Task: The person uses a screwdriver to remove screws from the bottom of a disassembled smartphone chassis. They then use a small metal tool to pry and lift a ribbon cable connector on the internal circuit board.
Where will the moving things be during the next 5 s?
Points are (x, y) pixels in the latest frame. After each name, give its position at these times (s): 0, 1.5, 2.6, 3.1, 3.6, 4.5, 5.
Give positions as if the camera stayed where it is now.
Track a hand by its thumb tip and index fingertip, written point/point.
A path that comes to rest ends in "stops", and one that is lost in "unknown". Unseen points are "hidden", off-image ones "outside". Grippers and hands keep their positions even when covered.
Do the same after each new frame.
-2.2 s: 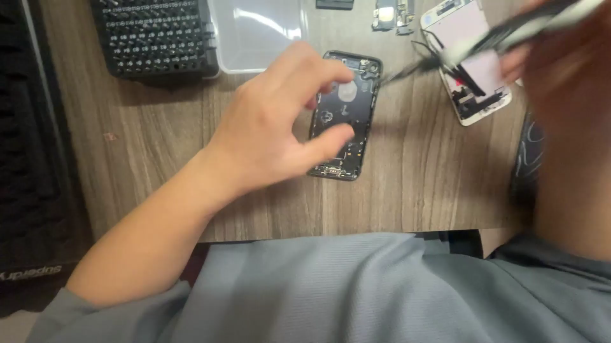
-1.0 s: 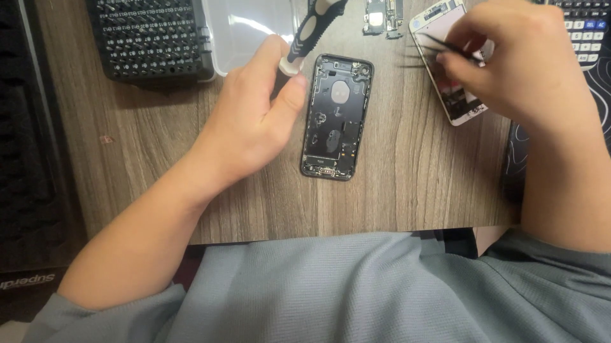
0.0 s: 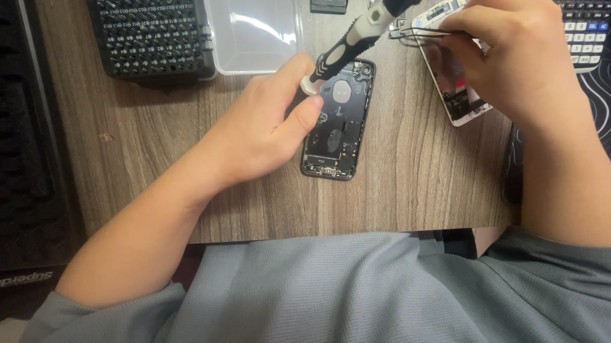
black curved tweezers: (445, 31) (367, 164) (363, 163) (360, 164) (360, 164) (361, 154) (364, 157)
left hand: (319, 101)/(303, 101) (322, 99)/(320, 98) stops
right hand: (450, 29)/(443, 31) (381, 165)/(375, 165) (377, 167)/(373, 161) (374, 165)/(369, 159) (375, 168)/(367, 159) (374, 158)/(365, 150) (390, 157)/(375, 151)

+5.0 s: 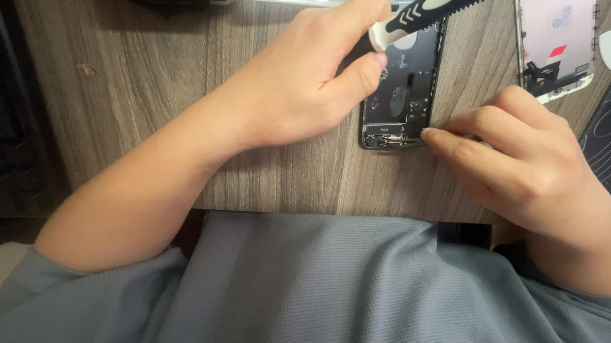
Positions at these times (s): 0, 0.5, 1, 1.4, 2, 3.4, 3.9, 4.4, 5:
right hand: (448, 140)/(428, 128) (448, 146)/(426, 135) (428, 137)/(418, 126) (433, 133)/(427, 122) (431, 139)/(420, 131) (435, 136)/(424, 131) (434, 142)/(422, 131) (435, 151)/(422, 137) (430, 143)/(417, 131)

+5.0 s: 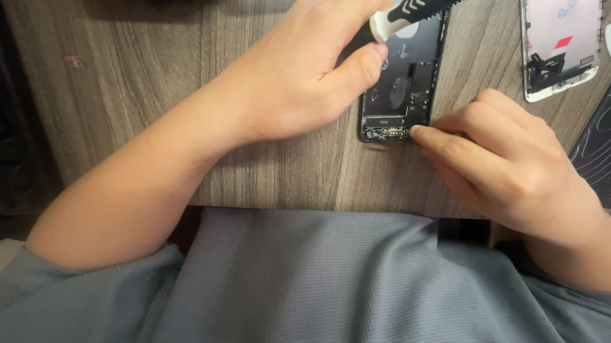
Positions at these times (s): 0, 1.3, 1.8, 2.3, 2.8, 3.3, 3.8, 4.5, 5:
black and white screwdriver: (405, 10) (406, 13) (406, 14) (406, 14) (406, 15) (409, 15) (411, 19) (420, 26) (420, 27)
black curved tweezers: (424, 139) (430, 134) (436, 125) (435, 126) (431, 128) (430, 128) (426, 134) stops
left hand: (385, 49)/(387, 44) (382, 51)/(395, 41) (380, 52)/(392, 42) (383, 53)/(395, 40) (384, 51)/(387, 47) (384, 53)/(397, 40) (384, 59)/(399, 42) (378, 64)/(378, 57) (377, 65)/(378, 59)
right hand: (432, 137)/(418, 125) (430, 127)/(419, 127) (434, 124)/(429, 125) (432, 125)/(428, 126) (424, 127)/(420, 128) (425, 125)/(420, 124) (428, 124)/(419, 124) stops

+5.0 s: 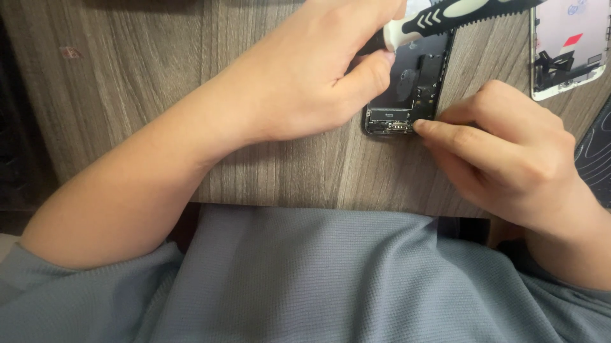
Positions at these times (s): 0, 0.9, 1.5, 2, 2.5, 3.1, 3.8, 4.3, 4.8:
black and white screwdriver: (431, 20) (429, 21) (431, 22) (435, 61) (438, 71) (446, 63) (449, 60) (448, 62) (447, 48)
black curved tweezers: (428, 132) (430, 133) (428, 135) (430, 134) (439, 136) (445, 134) (435, 139) stops
left hand: (384, 60)/(385, 54) (384, 60)/(384, 53) (388, 59)/(386, 55) (378, 113)/(385, 71) (380, 120)/(390, 71) (370, 111)/(395, 70) (378, 110)/(397, 66) (377, 108)/(400, 65) (369, 96)/(395, 63)
right hand: (434, 119)/(418, 125) (437, 122)/(423, 126) (436, 125)/(419, 128) (437, 122)/(423, 131) (441, 126)/(438, 135) (450, 121)/(440, 129) (437, 127)/(435, 136) (442, 128)/(433, 135) (444, 133)/(434, 134)

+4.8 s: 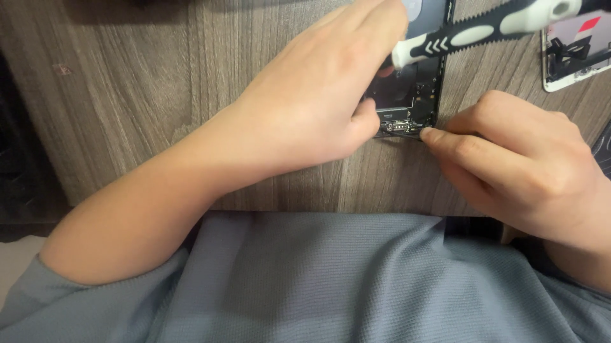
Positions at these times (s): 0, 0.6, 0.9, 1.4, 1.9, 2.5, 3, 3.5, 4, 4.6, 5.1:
black and white screwdriver: (438, 45) (441, 69) (440, 67) (444, 46) (445, 48) (445, 50) (446, 49) (443, 39) (412, 3) (414, 5) (423, 5)
black curved tweezers: (433, 140) (433, 142) (433, 141) (433, 140) (421, 142) (419, 141) (418, 141) (430, 141) (422, 134) (417, 134) (422, 131)
left hand: (360, 98)/(382, 63) (363, 121)/(389, 71) (367, 111)/(393, 67) (374, 111)/(393, 54) (378, 117)/(393, 49) (372, 123)/(387, 56) (371, 117)/(386, 58) (375, 104)/(391, 55) (357, 71)/(370, 59) (352, 68)/(370, 57) (356, 72)/(371, 54)
right hand: (442, 132)/(432, 134) (438, 135)/(432, 138) (439, 135)/(430, 138) (438, 131)/(430, 136) (428, 136)/(418, 133) (423, 137)/(412, 132) (424, 135)/(412, 131) (436, 134)/(422, 134) (426, 128)/(414, 126) (418, 125)/(409, 124) (423, 115)/(411, 122)

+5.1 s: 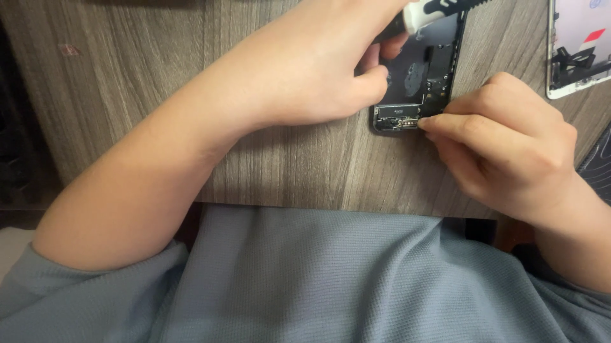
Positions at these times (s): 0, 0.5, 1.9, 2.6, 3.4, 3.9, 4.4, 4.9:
black and white screwdriver: (445, 7) (449, 10) (451, 9) (450, 10) (449, 7) (449, 7) (456, 32) (459, 52)
black curved tweezers: (432, 131) (438, 129) (445, 129) (443, 128) (589, 39) (459, 127) stops
left hand: (372, 70)/(390, 52) (378, 68)/(398, 52) (373, 63)/(394, 51) (373, 65)/(396, 50) (360, 61)/(392, 51) (364, 58)/(389, 49) (396, 95)/(399, 56) (387, 116)/(404, 56)
right hand: (435, 116)/(422, 122) (439, 113)/(429, 120) (448, 116)/(437, 115) (451, 111)/(436, 116) (584, 43)/(590, 19) (461, 116)/(452, 109) (453, 121)/(446, 110) (458, 124)/(451, 111)

